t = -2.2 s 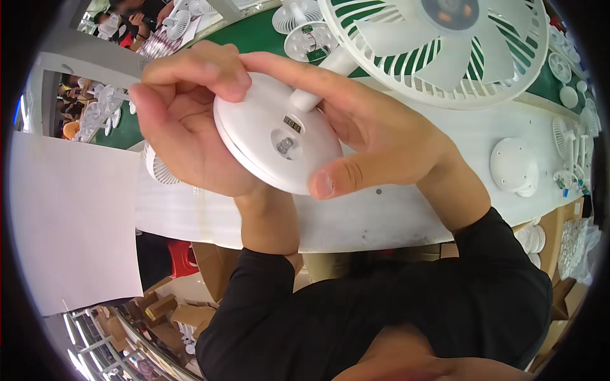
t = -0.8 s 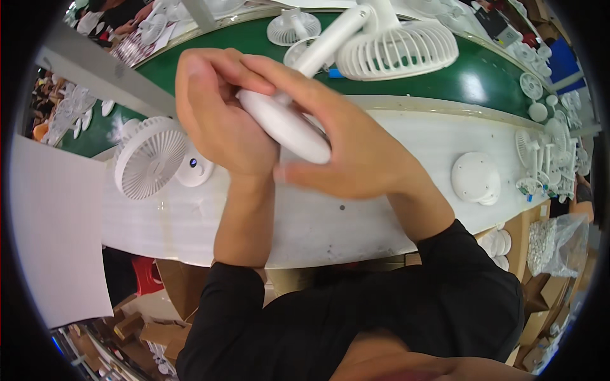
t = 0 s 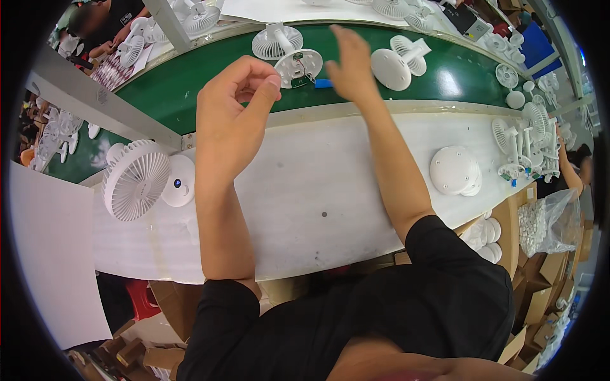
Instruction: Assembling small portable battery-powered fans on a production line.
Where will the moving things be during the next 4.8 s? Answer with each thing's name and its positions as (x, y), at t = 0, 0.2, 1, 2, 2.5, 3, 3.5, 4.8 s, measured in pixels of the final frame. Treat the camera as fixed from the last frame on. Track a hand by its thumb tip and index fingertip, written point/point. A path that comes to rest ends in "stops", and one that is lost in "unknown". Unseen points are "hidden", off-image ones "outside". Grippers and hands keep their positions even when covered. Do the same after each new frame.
white portable fan: (292, 59) (292, 70) (309, 97) (300, 82) (259, 56) (295, 52) (306, 52) (308, 86)
blue cylindrical battery: (323, 84) (323, 84) (325, 141) (324, 131) (301, 79) (298, 33) (295, 59) (294, 78)
left hand: (273, 87)/(279, 83) (274, 91)/(274, 85) (280, 77)/(279, 71) (266, 89)/(269, 80) (246, 75)/(241, 70) (273, 81)/(270, 75) (275, 77)/(268, 67) (252, 78)/(257, 66)
right hand: (332, 54)/(334, 29) (313, 80)/(312, 64) (305, 64)/(295, 56) (327, 57)/(321, 42) (299, 70)/(296, 73) (328, 40)/(325, 30) (320, 48)/(314, 42) (450, 148)/(458, 134)

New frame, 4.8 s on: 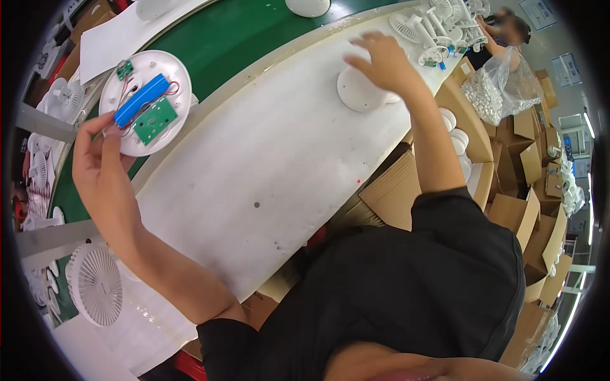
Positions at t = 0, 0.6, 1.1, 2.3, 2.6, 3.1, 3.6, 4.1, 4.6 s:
white portable fan: (146, 102) (154, 83) (154, 79) (171, 36) (188, 25) (199, 42) (147, 133) (137, 143) (132, 136)
round white base cover: (361, 89) (296, 60) (200, 36) (185, 41) (206, 43) (211, 74) (136, 178) (124, 191) (138, 199)
blue cylindrical battery: (142, 100) (143, 76) (158, 82) hidden hidden hidden hidden hidden hidden
left hand: (110, 129)/(109, 115) (117, 106)/(115, 92) (140, 107)/(132, 86) (178, 77)/(152, 61) (191, 84)/(147, 59) (138, 92)/(169, 66) (37, 192)/(79, 140) (33, 203)/(76, 144) (39, 226)/(108, 157)
right hand: (352, 58)/(354, 40) (338, 27)/(337, 4) (237, 19)/outside (223, 35)/outside (243, 45)/outside (245, 77)/(212, 15) (162, 167)/(122, 125) (151, 176)/(117, 142) (143, 189)/(126, 155)

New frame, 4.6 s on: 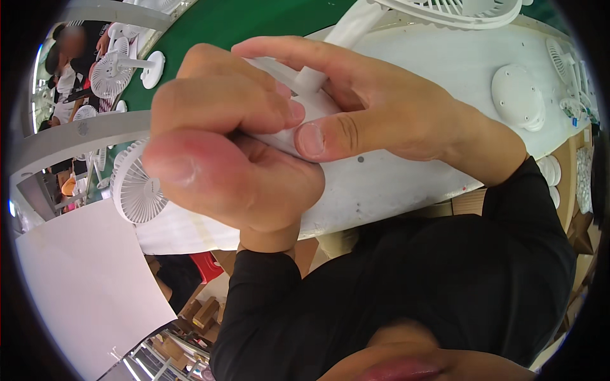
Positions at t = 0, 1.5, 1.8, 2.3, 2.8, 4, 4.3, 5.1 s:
white portable fan: (310, 81) (316, 91) (321, 73) (357, 77) (357, 88) (343, 84) (341, 53) outside
round white base cover: (276, 141) (272, 152) (276, 136) (299, 123) (295, 166) (270, 155) (299, 99) outside
left hand: (142, 190)/(277, 102) (145, 141)/(249, 71) (154, 147)/(249, 91) (237, 50)/(269, 25) (212, 110)/(264, 51) (190, 92)/(250, 56) (238, 61)/(263, 42) (427, 63)/(426, 50)
right hand: (301, 145)/(262, 76) (313, 190)/(253, 28) (318, 185)/(263, 30) (348, 203)/(251, 47) (352, 188)/(214, 86) (334, 188)/(206, 118) (330, 153)/(277, 67) outside

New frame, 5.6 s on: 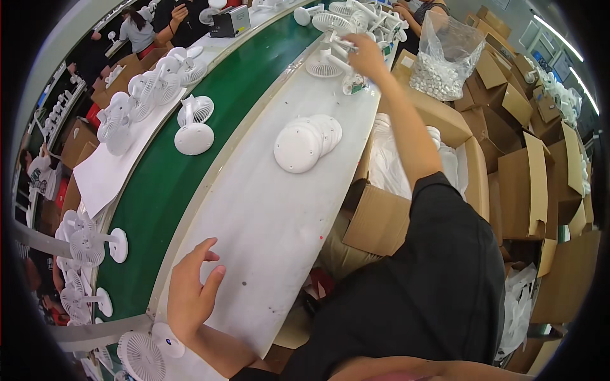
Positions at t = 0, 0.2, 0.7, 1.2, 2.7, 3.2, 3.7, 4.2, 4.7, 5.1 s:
white portable fan: (336, 65) (334, 70) (330, 57) (132, 276) (192, 215) (199, 212) (157, 219) (167, 213) (170, 197) (140, 249)
blue cylindrical battery: hidden hidden (336, 88) hidden (229, 229) (231, 219) (193, 192) (163, 205) (168, 195) (138, 256)
left hand: (218, 273)/(212, 245) (217, 264)/(216, 234) (245, 262)/(237, 238) (177, 241)/(139, 231) (186, 238)/(162, 227) (188, 234)/(179, 227) (157, 242)/(150, 245) (171, 231)/(158, 230) (170, 220)/(148, 215) (141, 282)/(127, 277)
right hand: (350, 53)/(343, 41) (349, 75)/(349, 69) (331, 32)/(327, 39) (144, 206)/(152, 209) (184, 218)/(169, 226) (185, 202)/(173, 205) (174, 185)/(180, 191) (169, 185)/(158, 176) (179, 171)/(166, 172) (150, 217)/(127, 200)

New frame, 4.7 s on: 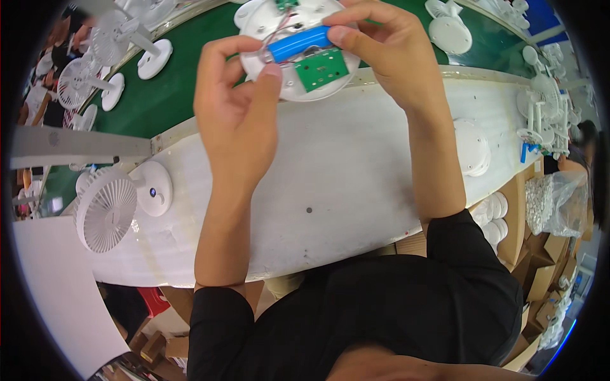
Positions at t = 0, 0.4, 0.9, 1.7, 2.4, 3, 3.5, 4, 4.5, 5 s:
white portable fan: (299, 48) (205, 77) (258, 83) (278, 105) (279, 148) (271, 169) (272, 170) (244, 140) (289, 202) (227, 150)
round white base cover: (469, 146) (469, 146) (430, 157) (337, 130) (290, 192) (278, 208) (263, 220) (208, 204) (260, 266) (193, 222)
blue cylindrical battery: (300, 44) (197, 76) (256, 82) (273, 121) hidden hidden hidden hidden hidden hidden
left hand: (283, 71)/(261, 44) (175, 106)/(162, 90) (207, 100)/(213, 85) (252, 129)/(249, 86) (254, 216)/(228, 152) (260, 223)/(236, 172) (265, 209)/(258, 172) (105, 171)/(151, 143) (133, 260)/(183, 200) (88, 228)/(159, 178)
right hand: (338, 35)/(323, 21) (271, 48)/(260, 3) (435, 161)/(453, 146) (369, 130)/(387, 85) (323, 198)/(358, 122) (280, 217)/(294, 156) (278, 223)/(286, 190) (249, 190)/(211, 131) (289, 238)/(231, 156) (229, 210)/(186, 123)

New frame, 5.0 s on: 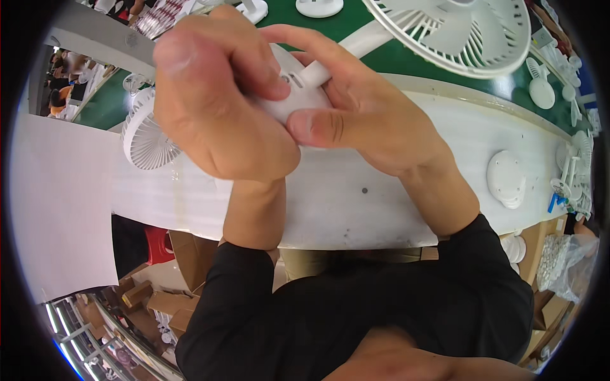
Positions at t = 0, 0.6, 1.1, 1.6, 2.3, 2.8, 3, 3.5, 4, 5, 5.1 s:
white portable fan: (319, 74) (319, 83) (339, 68) (333, 83) (273, 102) (378, 93) (360, 111) (394, 67) (379, 81) (462, 44) (460, 50)
round white base cover: (274, 110) (271, 131) (318, 144) (287, 145) (244, 142) (325, 135) (309, 143) (319, 113) (322, 118) (458, 49) (457, 57)
left hand: (140, 82)/(250, 65) (145, 96)/(275, 77) (230, 70)/(325, 102) (197, 66)/(276, 109) (151, 98)/(243, 94) (207, 60)/(330, 45) (196, 89)/(335, 52) (205, 92)/(341, 48) (192, 54)/(282, 22) (390, 232)/(441, 234) (438, 157)/(459, 147)
right hand: (296, 135)/(268, 56) (290, 141)/(269, 52) (330, 149)/(296, 42) (307, 170)/(276, 47) (266, 167)/(242, 47) (347, 199)/(322, 12) (336, 204)/(330, 25) (344, 146)/outside (355, 186)/outside (467, 57)/(469, 39) (471, 56)/(472, 39)

